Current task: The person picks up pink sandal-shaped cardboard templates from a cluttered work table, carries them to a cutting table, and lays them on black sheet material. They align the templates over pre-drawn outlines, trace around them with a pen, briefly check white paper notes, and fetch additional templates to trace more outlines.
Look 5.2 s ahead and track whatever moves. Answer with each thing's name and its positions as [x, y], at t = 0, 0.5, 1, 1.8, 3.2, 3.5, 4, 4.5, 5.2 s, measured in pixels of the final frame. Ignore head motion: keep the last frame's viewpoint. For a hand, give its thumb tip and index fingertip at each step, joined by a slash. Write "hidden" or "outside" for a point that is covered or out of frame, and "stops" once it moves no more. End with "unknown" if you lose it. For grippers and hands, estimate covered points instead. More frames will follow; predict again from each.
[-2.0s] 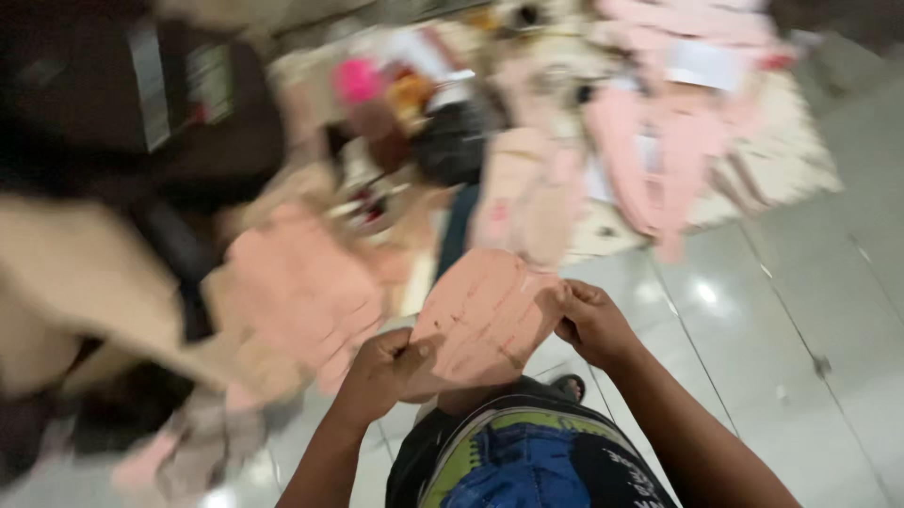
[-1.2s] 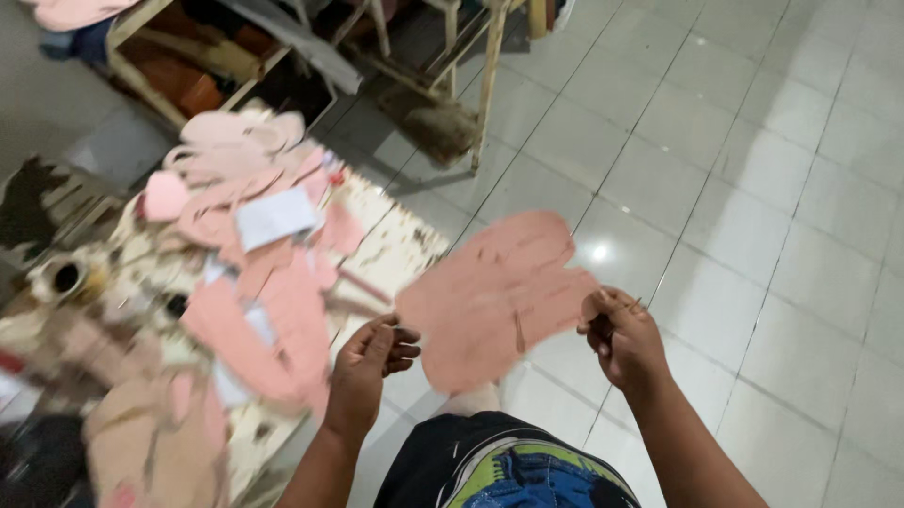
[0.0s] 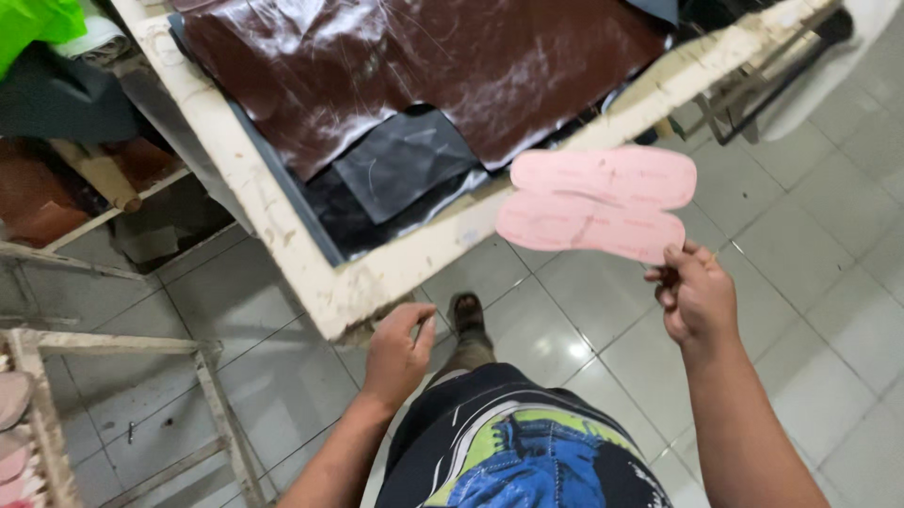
pink double-sole cardboard template: [597, 202] [527, 135] [495, 151] [498, 149] [502, 141] [458, 103] [498, 143] stops
thin yellow pen: hidden hidden [576, 141] [582, 135] hidden hidden [575, 116] [568, 129] hidden
left hand: [431, 322]/[431, 311] [486, 201]/[467, 172] [470, 219]/[448, 203] [472, 215]/[449, 201] [480, 204]/[457, 194] [499, 155]/[490, 154] [468, 204]/[451, 193] stops
right hand: [672, 249]/[673, 245] [595, 132]/[594, 127] [563, 149]/[558, 134] [564, 150]/[560, 140] [566, 128]/[563, 120] [553, 138]/[539, 141] [558, 132]/[553, 116] [555, 142]/[557, 130] [563, 141]/[554, 126]

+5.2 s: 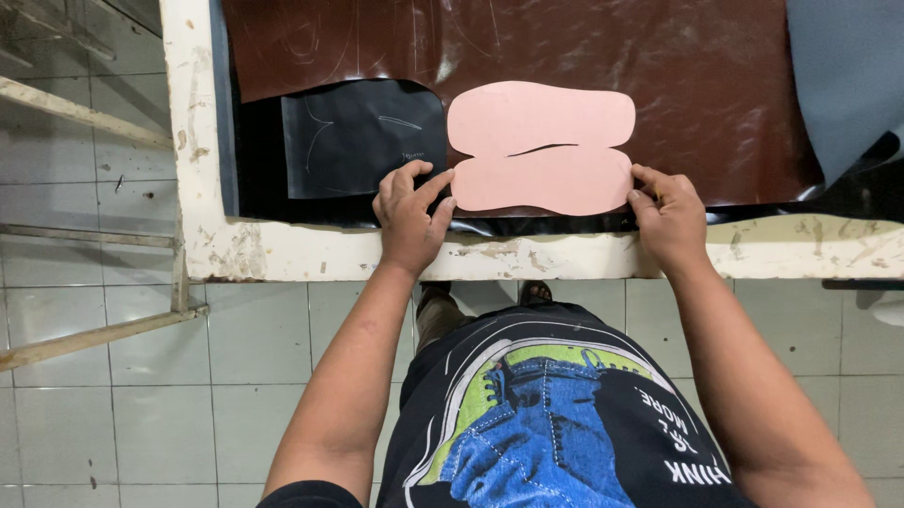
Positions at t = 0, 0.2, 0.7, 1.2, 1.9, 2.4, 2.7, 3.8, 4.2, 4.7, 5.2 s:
pink double-sole cardboard template: [541, 148] [542, 148] [541, 151] [585, 134] [517, 138] [547, 146] stops
left hand: [454, 204]/[451, 176] [454, 204]/[451, 176] [456, 208]/[452, 179] [496, 207]/[492, 176] [512, 199]/[530, 205] [457, 201]/[443, 172] [457, 201]/[449, 180] [456, 204]/[450, 184] [456, 204]/[449, 186] [454, 204]/[448, 187] [490, 203]/[492, 198]
right hand: [632, 196]/[637, 170] [632, 194]/[638, 170] [631, 192]/[636, 171] [572, 211]/[565, 220] [600, 190]/[623, 170] [623, 176]/[640, 156] [629, 179]/[633, 167] [632, 192]/[637, 174] stops

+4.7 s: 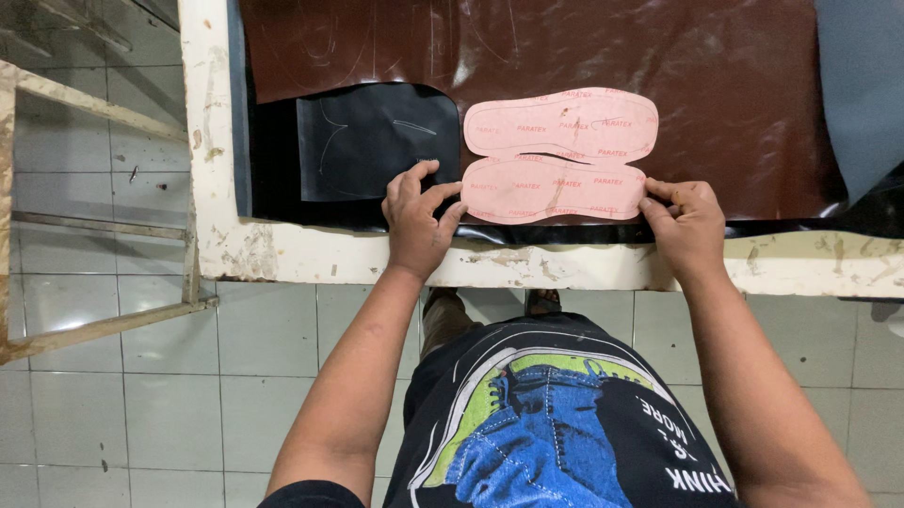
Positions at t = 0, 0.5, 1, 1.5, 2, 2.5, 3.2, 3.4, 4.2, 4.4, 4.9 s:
pink double-sole cardboard template: [558, 157] [557, 156] [581, 155] stops
thin yellow pen: hidden hidden hidden hidden hidden hidden [638, 89] [681, 105] hidden hidden hidden
left hand: [465, 208]/[460, 190] [501, 208]/[504, 203] [545, 211]/[543, 177] [573, 225]/[571, 181] [561, 214]/[569, 189] [553, 213]/[563, 186] [558, 214]/[608, 155] [529, 218]/[610, 145] [565, 186]/[617, 153] [567, 178]/[603, 155] [532, 205]/[571, 146]
right hand: [645, 201]/[649, 182] [643, 203]/[648, 185] [603, 148]/[597, 142] [476, 215]/[484, 212] [493, 160]/[493, 161] [483, 126]/[486, 124] [645, 83]/[648, 82] [687, 101]/[690, 102] [678, 210]/[682, 206] [652, 220]/[658, 213] [550, 240]/[545, 229]

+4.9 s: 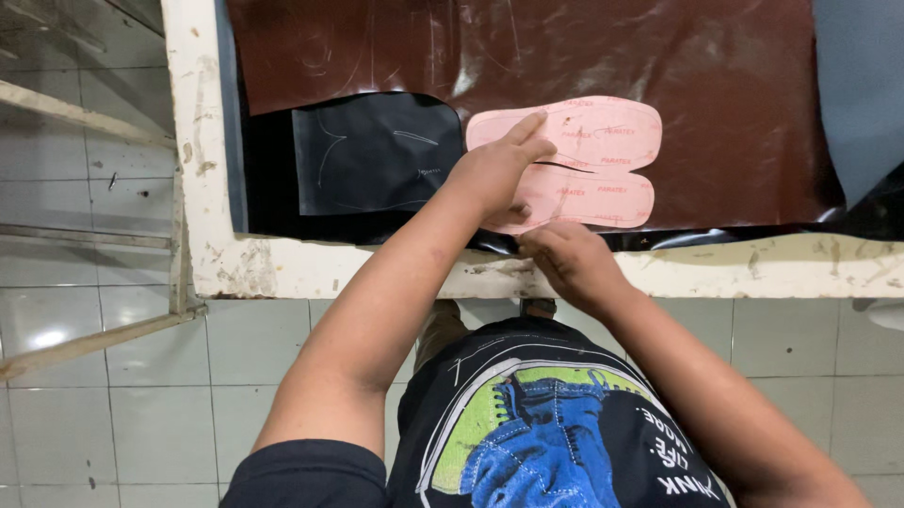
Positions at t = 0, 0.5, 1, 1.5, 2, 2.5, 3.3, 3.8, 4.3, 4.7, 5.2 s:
pink double-sole cardboard template: [564, 165] [564, 165] [564, 165] [564, 165] [564, 165] [543, 171] [478, 190] [476, 189] [402, 193] stops
thin yellow pen: hidden hidden hidden [553, 165] [603, 180] [649, 195] [683, 145] [677, 147] [676, 214] [676, 212] [635, 213]
left hand: [510, 215]/[548, 155] [514, 211]/[546, 151] [514, 212]/[544, 149] [519, 218]/[529, 134] [517, 217]/[527, 136] [508, 214]/[500, 167] [438, 247]/[385, 195] [434, 247]/[389, 196] [327, 236]/[307, 227] [333, 230]/[310, 221] [327, 228]/[309, 219]
right hand: [529, 252]/[524, 241] [499, 252]/[490, 238] [500, 252]/[493, 241] [564, 169]/[562, 163] [605, 171]/[608, 169] [631, 205]/[625, 191] [675, 138]/[664, 136] [672, 145]/[661, 142] [667, 209]/[660, 204] [668, 208]/[659, 205] [614, 210]/[617, 202]

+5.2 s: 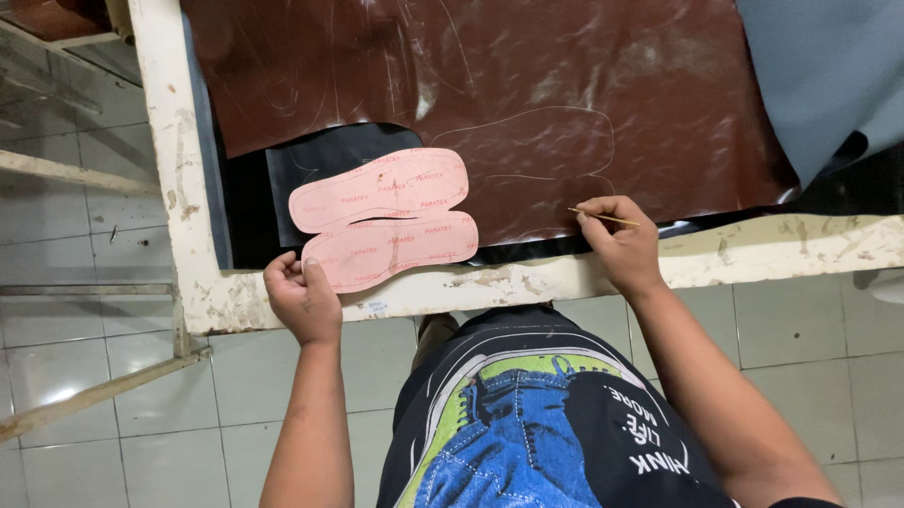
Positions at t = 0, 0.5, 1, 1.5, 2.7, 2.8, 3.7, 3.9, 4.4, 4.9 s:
pink double-sole cardboard template: [384, 219] [384, 220] [383, 220] [381, 220] [596, 214] [711, 169] [784, 172] [719, 162] [666, 155] [722, 67]
thin yellow pen: [603, 217] [596, 217] [598, 215] [600, 212] hidden hidden [838, 248] [825, 231] [793, 188] [762, 145]
left hand: [309, 261]/[293, 254] [309, 262]/[293, 256] [308, 262]/[293, 256] [307, 262]/[292, 257] [458, 270]/[454, 257] [452, 264]/[446, 254] [421, 217]/[423, 217] [420, 231]/[412, 222] [418, 222]/[400, 218] [415, 228]/[406, 217]
right hand: [582, 217]/[585, 209] [575, 217]/[577, 211] [578, 216]/[578, 209] [581, 212]/[579, 206] [658, 268]/[659, 247] [730, 257]/[742, 238] [802, 254]/[808, 245] [753, 232]/[752, 225] [699, 237]/[699, 234] [729, 152]/[729, 150]

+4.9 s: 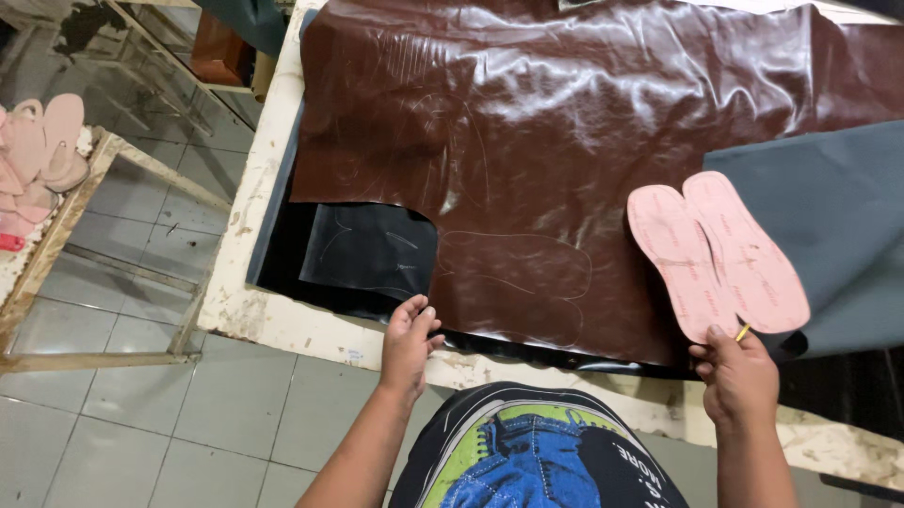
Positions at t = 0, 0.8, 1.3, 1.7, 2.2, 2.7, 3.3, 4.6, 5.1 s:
pink double-sole cardboard template: [716, 258] [549, 300] [526, 309] [509, 308] [529, 303] hidden hidden [665, 125] [665, 125]
thin yellow pen: [743, 332] [644, 336] [627, 330] [626, 330] [625, 331] [623, 331] [671, 136] hidden hidden
brown leather sheet with gray backing: [544, 148] [546, 165] [552, 164] [552, 164] [583, 172] [481, 204] [405, 248] [472, 209] [620, 154]
white paper notes: hidden hidden hidden hidden hidden [700, 89] [644, 99] outside hidden
left hand: [429, 309]/[426, 297] [462, 317]/[459, 331] [460, 320]/[442, 302] [448, 325]/[433, 303] [530, 321]/[497, 281] [464, 307]/[451, 302] [352, 373]/[349, 377] [582, 270]/[535, 231] outside
right hand: [714, 329]/[715, 327] [624, 339]/[618, 326] [610, 341]/[602, 331] [782, 249]/[800, 242] [827, 192]/[856, 170] [624, 343]/[619, 310] [652, 138]/[671, 138] outside outside

